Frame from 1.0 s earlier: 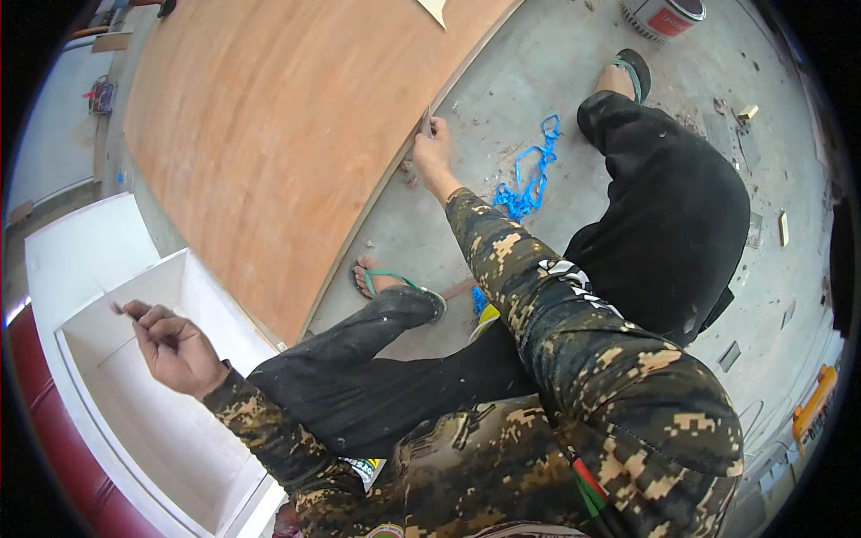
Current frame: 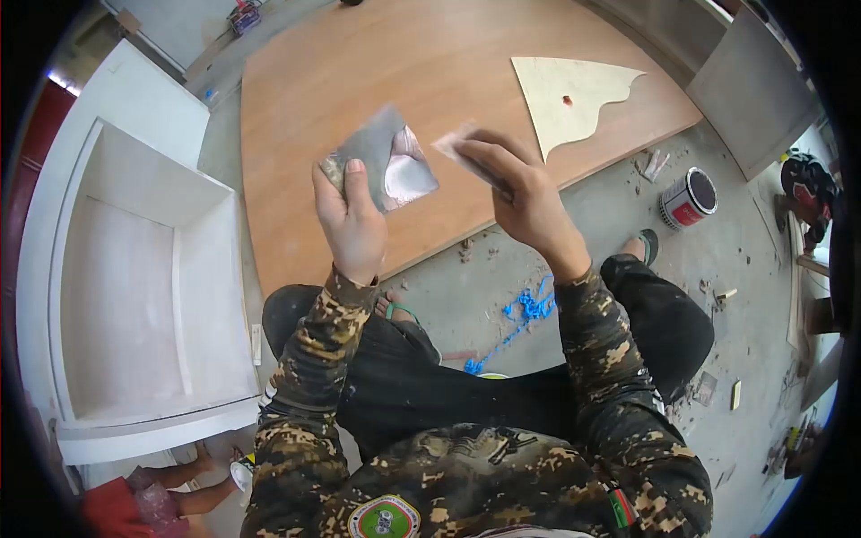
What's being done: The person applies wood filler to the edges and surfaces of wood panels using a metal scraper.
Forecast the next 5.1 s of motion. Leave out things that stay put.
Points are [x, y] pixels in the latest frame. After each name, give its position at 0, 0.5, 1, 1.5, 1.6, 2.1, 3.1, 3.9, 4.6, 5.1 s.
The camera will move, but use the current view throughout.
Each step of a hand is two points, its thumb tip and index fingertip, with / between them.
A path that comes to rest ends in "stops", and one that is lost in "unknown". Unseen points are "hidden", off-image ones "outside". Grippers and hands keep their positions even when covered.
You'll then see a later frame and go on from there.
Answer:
wide metal scraper: [381, 164] [321, 142] [300, 163] [298, 173] [299, 172] [304, 170] [351, 182] [373, 190] [357, 174] [346, 171]
small metal scraper: [470, 156] [435, 239] [481, 246] [482, 232] [475, 233] [472, 242] [457, 245] [450, 197] [503, 233] [507, 223]
left hand: [353, 160]/[356, 155] [299, 143]/[285, 126] [284, 162]/[289, 151] [282, 170]/[287, 159] [282, 171]/[290, 159] [284, 169]/[294, 158] [328, 173]/[340, 164] [349, 186]/[347, 177] [341, 165]/[325, 143] [332, 160]/[334, 152]
right hand: [500, 180]/[464, 148] [450, 252]/[436, 231] [485, 255]/[493, 241] [474, 233]/[479, 227] [470, 237]/[476, 229] [465, 249]/[472, 237] [454, 252]/[458, 232] [468, 217]/[447, 192] [498, 248]/[500, 225] [504, 234]/[514, 216]

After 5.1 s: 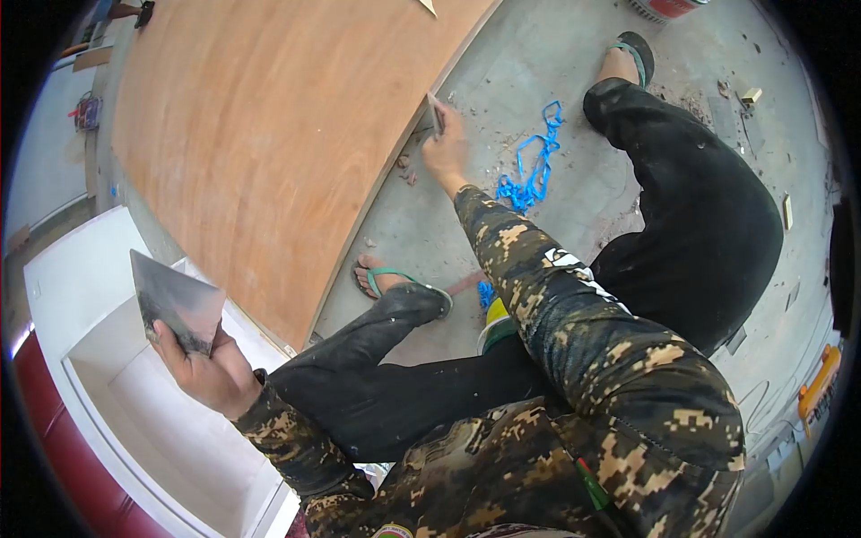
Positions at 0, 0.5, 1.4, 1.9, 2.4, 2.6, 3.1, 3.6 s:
wide metal scraper: [176, 304] [181, 293] [229, 270] [198, 335] [180, 414] [162, 409] [220, 427] [172, 402]
small metal scraper: [432, 117] [450, 117] [363, 159] [230, 319] [186, 396] [235, 433] [246, 470] [210, 411]
left hand: [154, 327]/[154, 299] [158, 320]/[158, 290] [202, 286]/[211, 258] [182, 348]/[175, 331] [170, 426]/[159, 403] [162, 426]/[155, 405] [215, 444]/[198, 424] [167, 423]/[160, 405]
right hand: [436, 132]/[435, 103] [448, 132]/[445, 103] [376, 184]/[347, 152] [295, 302]/[211, 331] [240, 394]/[190, 407] [288, 433]/[253, 441] [295, 451]/[229, 486] [235, 393]/[208, 408]

